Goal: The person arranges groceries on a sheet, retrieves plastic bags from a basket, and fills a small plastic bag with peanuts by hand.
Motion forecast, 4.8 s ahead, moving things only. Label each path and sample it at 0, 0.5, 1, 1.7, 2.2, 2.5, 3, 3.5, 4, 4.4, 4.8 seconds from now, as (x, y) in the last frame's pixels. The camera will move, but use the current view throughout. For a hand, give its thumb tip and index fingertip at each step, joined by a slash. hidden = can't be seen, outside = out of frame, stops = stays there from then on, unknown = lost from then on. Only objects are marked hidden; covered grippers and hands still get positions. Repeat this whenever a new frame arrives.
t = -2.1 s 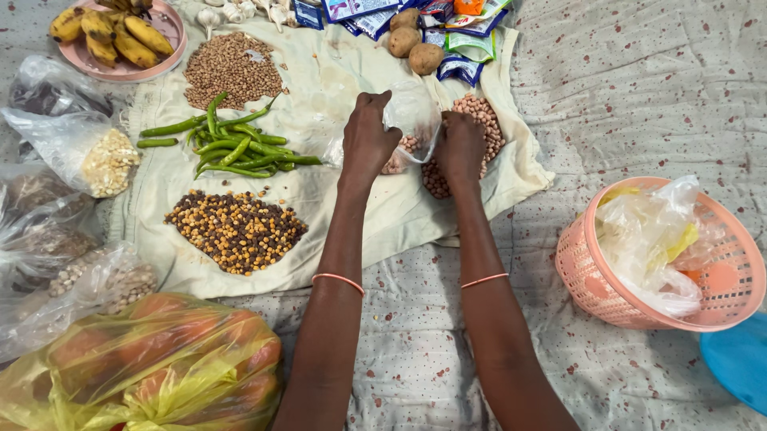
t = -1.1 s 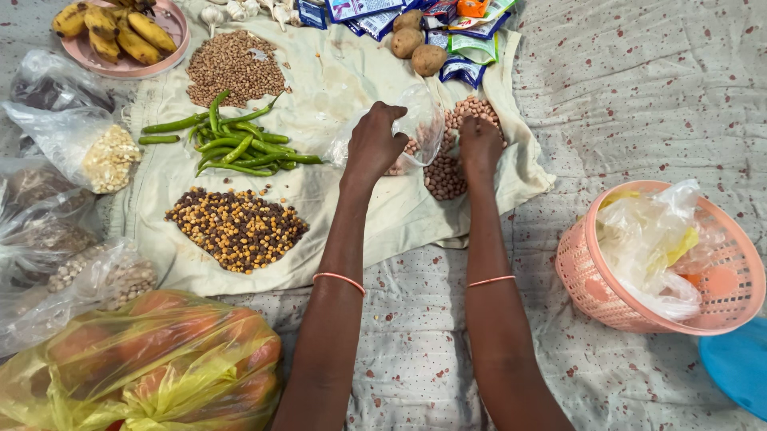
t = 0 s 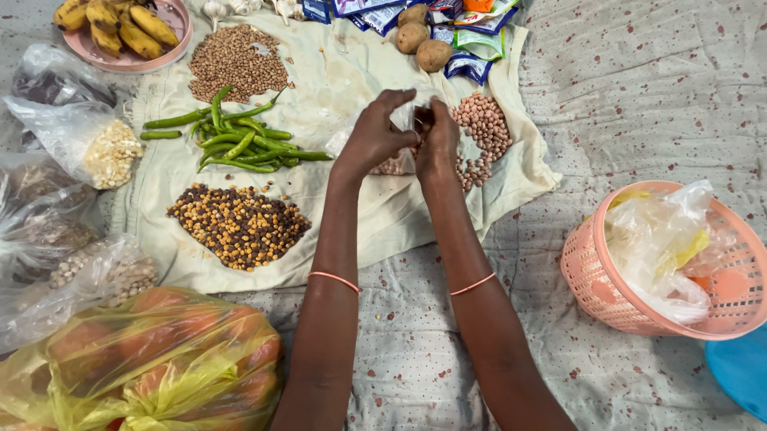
small clear plastic bag: (389, 144) (370, 123) (371, 129) (384, 125) (393, 131) (408, 139) (422, 149) (389, 159) (387, 154) (397, 142) (403, 141)
pink peanuts: (479, 134) (479, 134) (479, 134) (477, 141) (478, 140) (476, 142) (482, 139) (472, 135) (472, 135) (472, 135) (488, 148)
left hand: (414, 140)/(416, 91) (363, 91)/(351, 55) (358, 90)/(345, 59) (375, 88)/(366, 68) (388, 96)/(379, 71) (407, 120)/(410, 82) (434, 145)/(437, 107) (425, 134)/(426, 91) (405, 112)/(400, 75) (390, 104)/(380, 73) (393, 98)/(384, 70)
right hand: (441, 99)/(432, 112) (394, 118)/(390, 116) (407, 117)/(409, 109) (429, 165)/(437, 149) (435, 161)/(444, 159) (463, 133)/(468, 144) (510, 103)/(500, 115) (448, 96)/(438, 117) (420, 86)/(408, 102) (462, 121)/(459, 127) (429, 168)/(442, 170)

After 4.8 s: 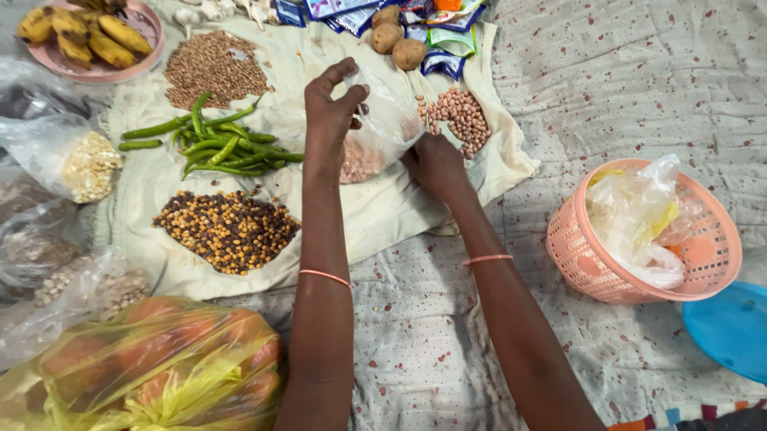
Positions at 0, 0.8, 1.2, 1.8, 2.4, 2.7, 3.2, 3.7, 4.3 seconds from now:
small clear plastic bag: (378, 132) (377, 137) (377, 134) (385, 136) (369, 154) (368, 153) (377, 140) stops
pink peanuts: (455, 126) (452, 127) (457, 115) (457, 107) (454, 111) stops
left hand: (365, 90)/(354, 63) (367, 91)/(358, 75) (376, 93)/(367, 77) (391, 114)/(381, 87) (396, 124)/(394, 90) (391, 119)/(389, 85) (380, 113)/(372, 73) (376, 112)/(362, 67) (383, 118)/(369, 72)
right hand: (404, 158)/(417, 160) (417, 148)/(423, 149) (493, 104)/(488, 119) (482, 102)/(472, 109) (420, 103)/(411, 112) (410, 99)/(404, 107) (425, 78)/(411, 82) (465, 123)/(468, 124) (426, 153)/(442, 157)

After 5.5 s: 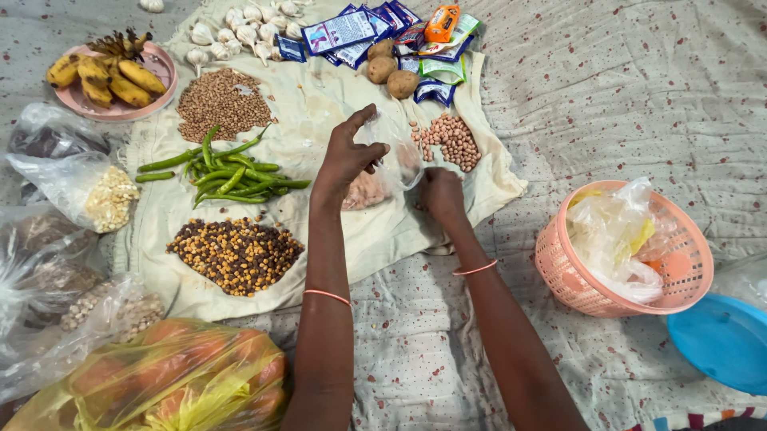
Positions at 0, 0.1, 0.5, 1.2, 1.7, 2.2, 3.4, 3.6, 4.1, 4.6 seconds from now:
small clear plastic bag: (383, 168) (383, 168) (383, 166) (365, 170) (366, 171) (376, 162) stops
pink peanuts: (447, 144) (448, 141) (446, 134) (436, 116) stops
left hand: (386, 148)/(374, 108) (383, 149)/(372, 107) (384, 150)/(377, 111) (376, 143)/(369, 106) (375, 142)/(365, 104) (373, 139)/(362, 107) (374, 142)/(366, 110) (375, 143)/(367, 110) (382, 143)/(375, 110) (381, 146)/(374, 114)
right hand: (416, 182)/(422, 183) (433, 156)/(430, 177) (473, 146)/(467, 147) (403, 122)/(396, 130) (396, 116)/(384, 117) (424, 167)/(424, 166) (428, 209)/(424, 201) (428, 206)/(423, 200) (420, 152)/(418, 143) (437, 206)/(436, 202)

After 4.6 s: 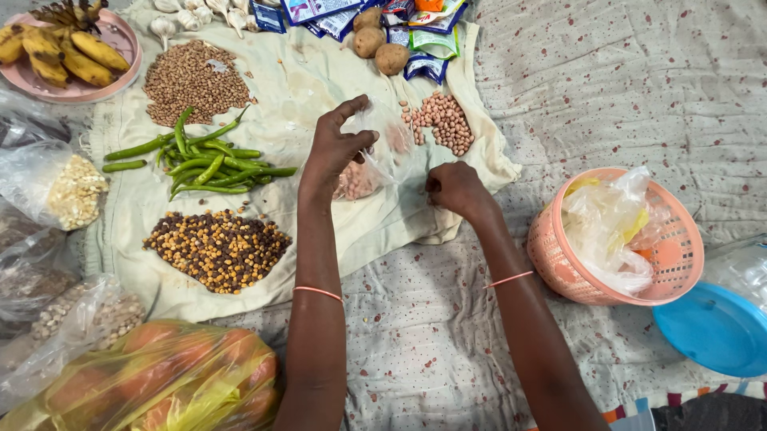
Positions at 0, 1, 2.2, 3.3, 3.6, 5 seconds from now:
small clear plastic bag: (372, 158) (360, 153) (342, 139) (351, 136) (354, 142) (347, 137)
pink peanuts: (441, 122) (441, 122) (441, 122) (441, 122) (438, 110) (440, 101)
left hand: (373, 136)/(366, 100) (368, 130)/(352, 81) (334, 112)/(305, 64) (350, 114)/(327, 74) (367, 122)/(342, 73) (389, 136)/(375, 76)
right hand: (432, 197)/(430, 193) (397, 110)/(397, 107) (383, 134)/(392, 138) (393, 132)/(398, 142) (434, 112)/(436, 128) (422, 109)/(413, 120)

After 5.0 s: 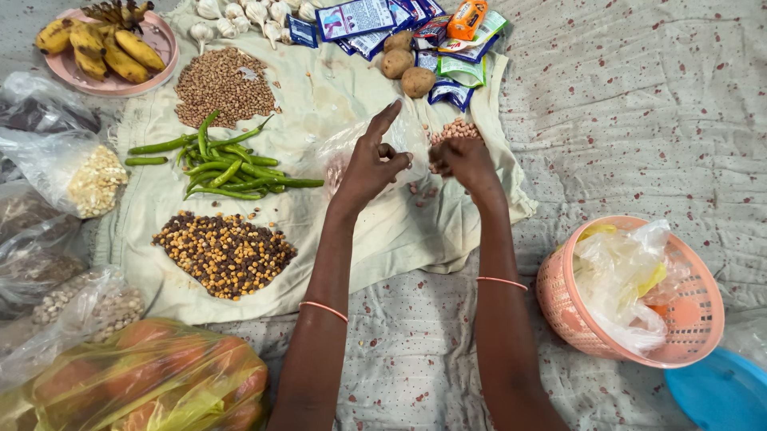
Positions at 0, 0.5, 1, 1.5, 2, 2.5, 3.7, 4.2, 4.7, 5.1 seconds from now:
left hand: (408, 161)/(399, 101) (406, 160)/(398, 100) (407, 159)/(399, 101) (405, 158)/(398, 101) (406, 158)/(397, 102) (406, 158)/(399, 103) (379, 144)/(358, 91) (380, 145)/(361, 92) (383, 146)/(367, 93) (394, 153)/(382, 100)
right hand: (444, 136)/(433, 146) (423, 210)/(425, 181) (417, 213)/(423, 189) (410, 192)/(425, 188) (411, 188)/(424, 186) (443, 171)/(441, 160) (422, 171)/(416, 168) (419, 172)/(426, 171) (432, 181)/(428, 175) (439, 178)/(437, 171)

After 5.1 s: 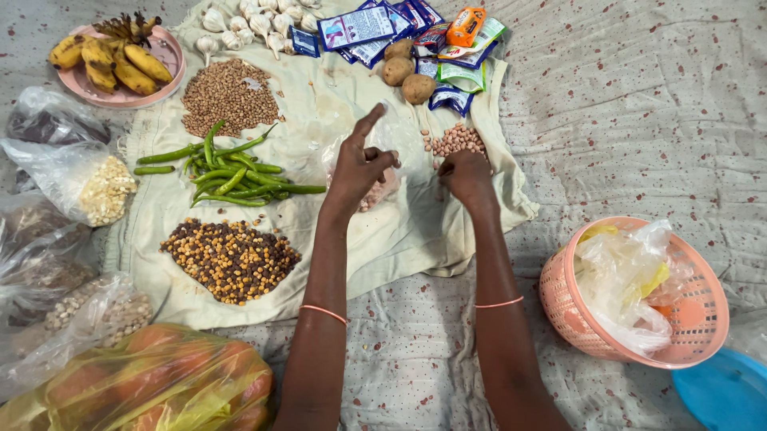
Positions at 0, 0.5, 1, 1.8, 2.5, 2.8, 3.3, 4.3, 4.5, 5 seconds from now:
small clear plastic bag: (374, 170) (367, 168) (372, 168) (371, 167) (376, 163) (375, 164) (402, 166) (395, 182) stops
pink peanuts: (458, 142) (458, 142) (458, 142) (458, 142) (460, 146) (458, 145) (464, 146) (472, 145) stops
left hand: (394, 158)/(382, 106) (404, 170)/(406, 116) (404, 165)/(397, 111) (406, 165)/(397, 112) (407, 164)/(397, 112) (408, 161)/(399, 111) (405, 156)/(400, 107) (424, 171)/(419, 122) (419, 170)/(418, 121) (418, 165)/(409, 116)
right hand: (440, 182)/(438, 176) (417, 152)/(418, 142) (436, 203)/(441, 199) (511, 173)/(524, 160) (479, 154)/(485, 159) (464, 164)/(480, 157) (469, 154)/(475, 166) (455, 111)/(444, 137) (426, 123)/(428, 149) (435, 118)/(433, 145)

